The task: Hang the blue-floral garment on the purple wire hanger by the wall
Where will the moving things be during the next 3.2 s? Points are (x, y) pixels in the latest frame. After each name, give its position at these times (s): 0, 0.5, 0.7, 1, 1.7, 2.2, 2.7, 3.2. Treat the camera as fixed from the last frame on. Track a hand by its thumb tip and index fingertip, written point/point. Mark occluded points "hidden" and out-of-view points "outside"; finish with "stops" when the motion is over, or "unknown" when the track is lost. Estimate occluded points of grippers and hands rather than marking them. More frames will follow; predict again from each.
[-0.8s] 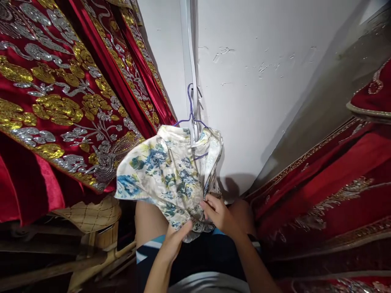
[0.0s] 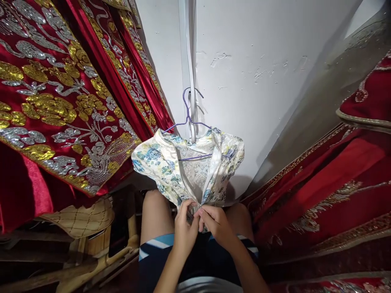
blue-floral garment: (189, 173) (184, 173) (185, 173) (188, 172) (184, 175) (204, 180) (211, 201) (201, 213)
purple wire hanger: (189, 123) (189, 123) (189, 123) (189, 123) (191, 128) (193, 132) stops
left hand: (195, 212)/(195, 208) (196, 205)/(196, 210) (195, 200)/(194, 204) (183, 157)/(184, 147) unknown
right hand: (198, 209)/(193, 221) (198, 145)/(199, 156) (194, 135)/(190, 145) (192, 141)/(190, 155) (193, 185)/(195, 199) (218, 202)/(221, 215) (217, 188)/(204, 188) (198, 196)/(193, 197)

